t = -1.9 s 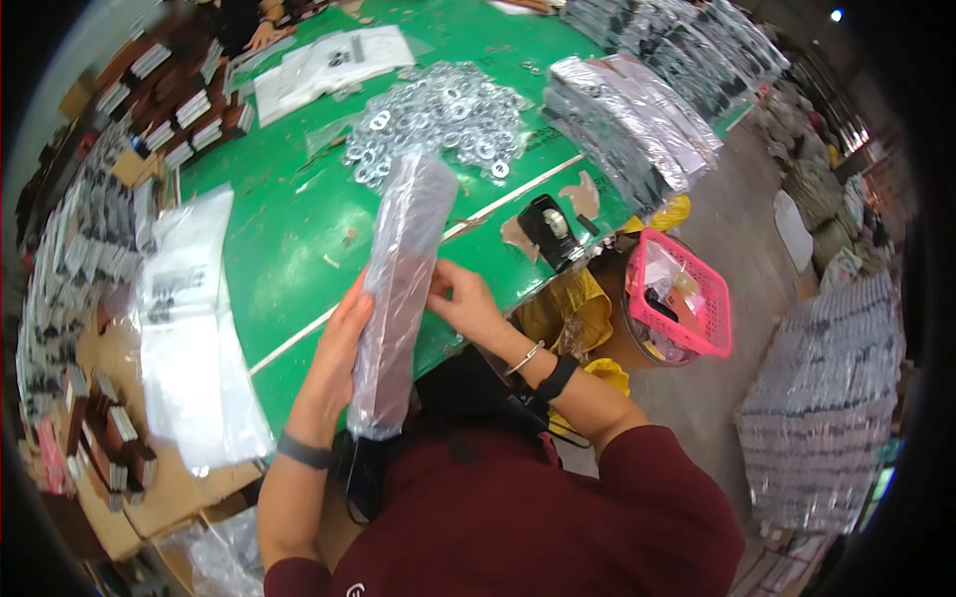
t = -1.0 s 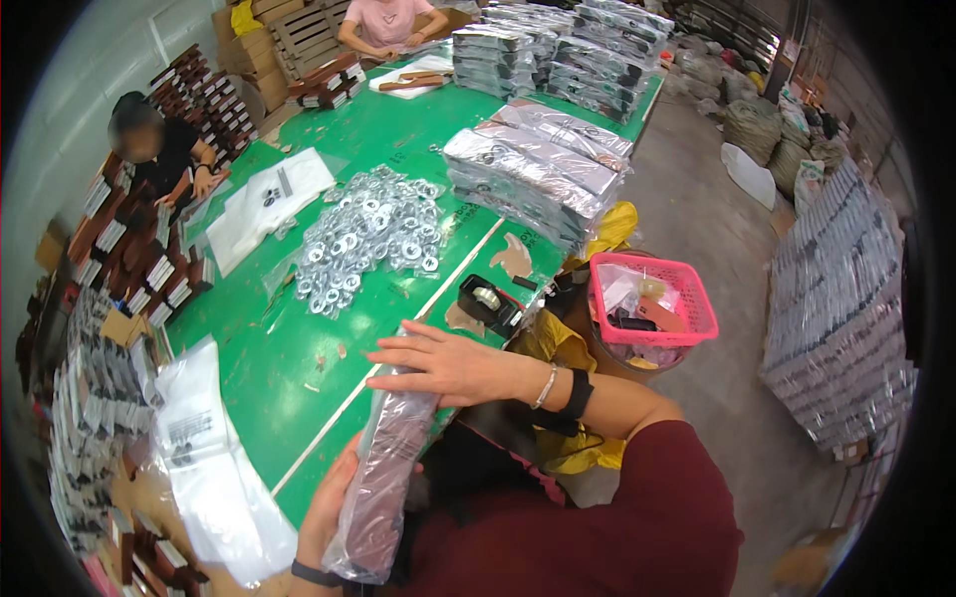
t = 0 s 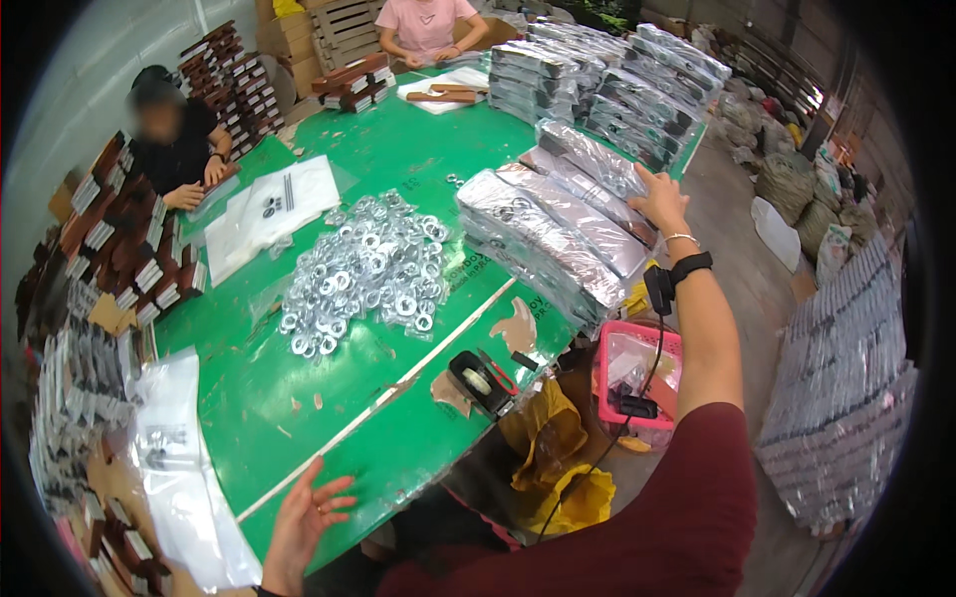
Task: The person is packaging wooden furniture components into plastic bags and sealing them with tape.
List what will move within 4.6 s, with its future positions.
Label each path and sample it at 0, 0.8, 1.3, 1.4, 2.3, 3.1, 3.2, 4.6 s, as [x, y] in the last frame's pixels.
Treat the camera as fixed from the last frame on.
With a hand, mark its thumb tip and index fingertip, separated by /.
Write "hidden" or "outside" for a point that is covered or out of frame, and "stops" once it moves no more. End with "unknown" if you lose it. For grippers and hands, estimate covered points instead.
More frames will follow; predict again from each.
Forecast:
small translucent plastic sheet: hidden outside outside outside outside [292, 508] [296, 506] [239, 518]
left hand: [307, 488]/[318, 461] outside outside outside outside [246, 495]/[228, 484] [267, 504]/[247, 489] [109, 511]/[108, 505]
right hand: [627, 206]/[632, 166] [339, 523]/[313, 512] [304, 594]/[287, 590] [313, 593]/[295, 592] outside/[196, 546] [325, 449]/[315, 430] [328, 446]/[316, 424] [320, 483]/[288, 453]

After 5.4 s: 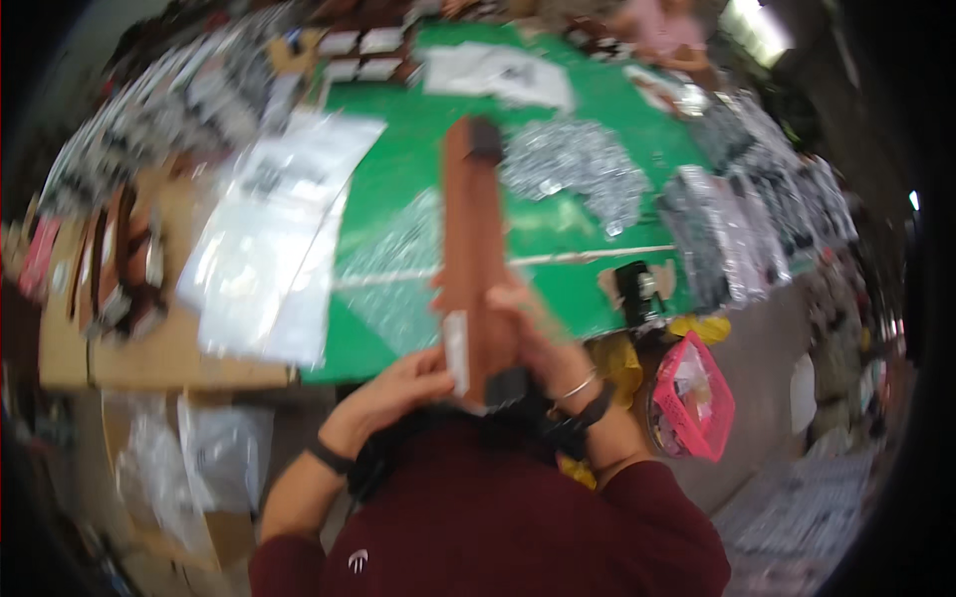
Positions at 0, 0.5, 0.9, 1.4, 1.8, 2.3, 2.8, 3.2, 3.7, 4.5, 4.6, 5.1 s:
small translucent plastic sheet: [400, 269] [400, 269] [439, 322] [431, 290] [431, 290] [458, 241] [429, 317] [462, 278] stops
brown wooden furniture leg: [475, 261] [391, 281] [391, 266] [401, 256] [435, 235] [521, 204] [415, 271] [436, 257] [457, 254] stops
brown wooden furniture leg: [481, 266] [390, 294] [414, 275] stops
large clear printed plastic bag: hidden hidden hidden hidden hidden hidden hidden [278, 233] [278, 233] [249, 223] [232, 188] [244, 202]
left hand: [455, 383]/[468, 348] [424, 381]/[441, 345] [438, 361]/[440, 348] [351, 247]/[347, 235] [341, 239]/[334, 218] [426, 237]/[419, 223] [418, 367]/[428, 359] [300, 329]/[305, 315] [234, 357]/[222, 341] [283, 313]/[265, 287] [287, 313]/[267, 287] [253, 260]/[252, 241]
right hand: [496, 291]/[463, 250] [481, 300]/[437, 241] [474, 297]/[439, 241] [486, 294]/[458, 229] [493, 289]/[479, 223] [541, 263]/[554, 200] [457, 302]/[433, 243] [490, 288]/[463, 236] [280, 302]/[268, 258] [243, 161]/[245, 169] [233, 120]/[234, 130] [270, 249]/[271, 249]

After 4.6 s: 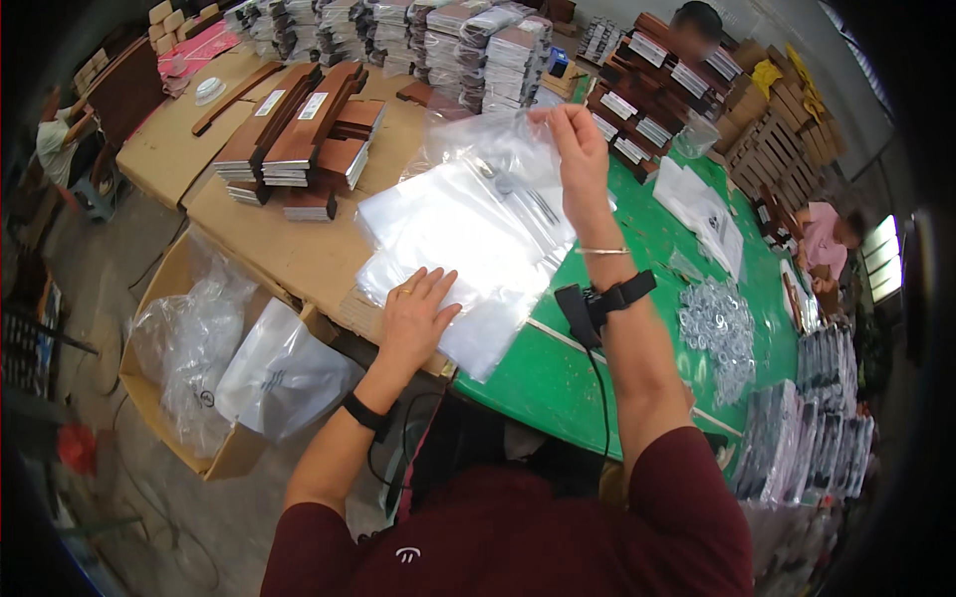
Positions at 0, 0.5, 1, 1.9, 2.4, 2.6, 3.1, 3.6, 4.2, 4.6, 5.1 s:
small translucent plastic sheet: [633, 383] [633, 383] [633, 383] [633, 383] [625, 388] [631, 390] [628, 365] [563, 472] hidden hidden hidden
brown wooden furniture leg: [667, 374] [667, 374] [667, 374] [667, 374] [647, 362] [638, 374] [633, 396] [596, 438] [614, 386] [620, 370] [604, 370]
brown wooden furniture leg: [653, 380] [653, 380] [653, 380] [653, 380] [643, 374] [645, 386] [645, 392] [593, 447] [608, 390] [614, 373] [596, 373]
large clear printed plastic bag: [493, 172] [501, 194] [524, 241] [533, 299] [485, 300] [480, 315] [482, 343] [558, 361] [619, 354] [616, 350] [597, 355]
left hand: [454, 308]/[451, 273] [470, 248]/[483, 232] [503, 293]/[510, 281] [497, 297]/[505, 304] [431, 261]/[444, 236] [445, 279]/[460, 251] [498, 336]/[494, 321] [590, 416]/[601, 389] [592, 450]/[619, 422] [573, 481]/[603, 445] [598, 340]/[588, 315]
right hand: [546, 120]/[537, 128] [509, 258]/[504, 256] [516, 365]/[525, 343] [541, 375]/[546, 366] [642, 386]/[657, 359] [635, 404]/[661, 367] [641, 429]/[661, 390] [581, 460]/[575, 435] [588, 410]/[598, 377] [591, 404]/[613, 367] [582, 410]/[609, 369]

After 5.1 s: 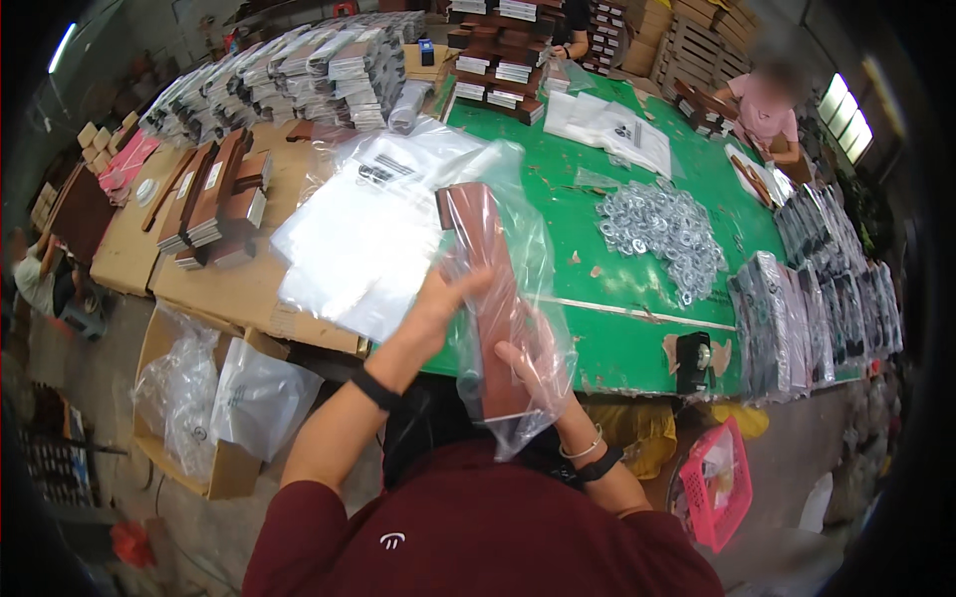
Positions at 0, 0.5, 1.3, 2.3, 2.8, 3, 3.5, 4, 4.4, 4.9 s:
brown wooden furniture leg: [490, 298] [485, 305] [442, 260] [485, 259] [495, 272] [498, 291] [504, 296] [497, 284] [496, 295] [512, 299]
brown wooden furniture leg: [478, 303] [474, 311] [437, 277] [480, 275] [494, 279] [497, 297] [502, 304] [495, 293] [495, 303] [511, 306]
large clear printed plastic bag: [500, 291] [496, 312] [485, 267] [516, 280] [543, 254] [543, 275] [521, 288] [491, 286] [498, 280] [517, 299]
left hand: [483, 274]/[480, 257] [461, 262]/[470, 258] [439, 262]/[436, 257] [397, 308]/[416, 260] [384, 236]/[394, 240] [398, 248]/[409, 253] [407, 246]/[424, 227] [418, 289]/[421, 240] [421, 284]/[426, 272] [434, 291]/[438, 274]
right hand: [499, 348]/[524, 301] [504, 351]/[525, 305] [600, 337]/[611, 306] [636, 303]/[635, 301] [675, 200]/[673, 213] [681, 233]/[681, 246] [585, 300]/[589, 256] [606, 257]/[599, 243] [600, 242]/[588, 229] [574, 319]/[584, 270]

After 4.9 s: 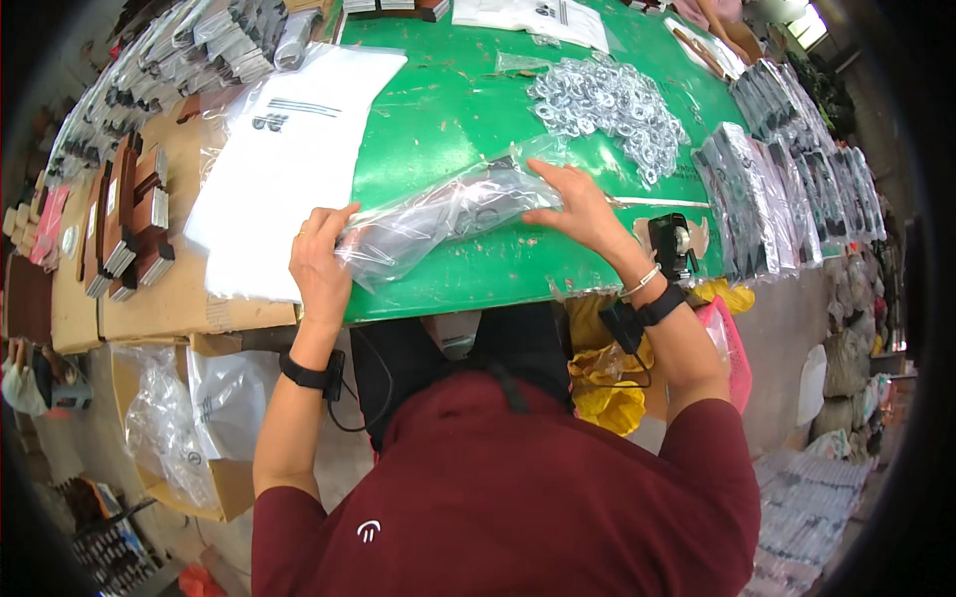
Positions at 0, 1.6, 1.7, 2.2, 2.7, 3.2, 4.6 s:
brown wooden furniture leg: [448, 213] [415, 194] stops
brown wooden furniture leg: [448, 222] [419, 211] stops
large clear printed plastic bag: [451, 213] [470, 220] [470, 220] [470, 220] [470, 220] [482, 210] [470, 220]
small packet of metal washers: hidden hidden hidden hidden [635, 123] [602, 142] hidden
left hand: [357, 228]/[356, 208] [330, 295]/[349, 273] [321, 307]/[342, 285] [449, 331]/[466, 294] [540, 233]/[566, 198] [568, 202]/[571, 196] [485, 246]/[500, 224]
right hand: [526, 219]/[526, 162] [528, 229]/[525, 216] [533, 235]/[529, 219] [614, 134]/[617, 122] [620, 121]/[620, 119] [582, 151]/[600, 139] [601, 156]/[563, 163]

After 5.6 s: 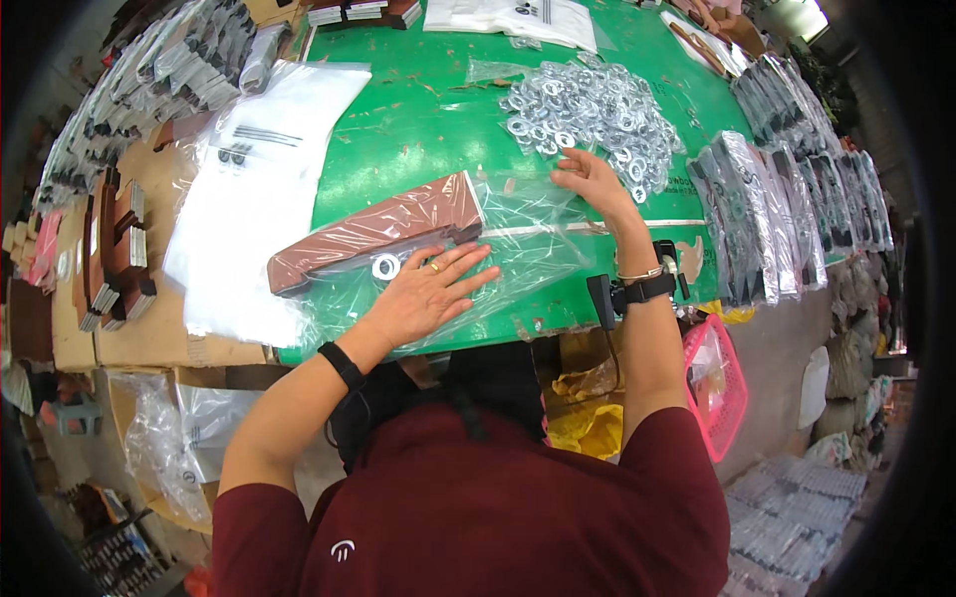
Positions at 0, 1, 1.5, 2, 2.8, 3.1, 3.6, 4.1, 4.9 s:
large clear printed plastic bag: [441, 251] [441, 251] [453, 238] [392, 258] [397, 270] [399, 271] [402, 275] stops
left hand: [468, 304]/[499, 272] [498, 292]/[520, 268] [500, 290]/[523, 266] [479, 304]/[508, 276] [411, 307]/[420, 299] [428, 208]/[438, 198] [435, 228]/[426, 202] [427, 235]/[427, 204] [420, 235]/[434, 198]
right hand: [552, 177]/[563, 153] [597, 204]/[620, 181] [565, 176]/[572, 176] [520, 165]/[518, 166] [426, 235]/[419, 205] [426, 255]/[418, 223] [500, 279]/[513, 247] [540, 297]/[535, 276] [503, 260]/[487, 244]

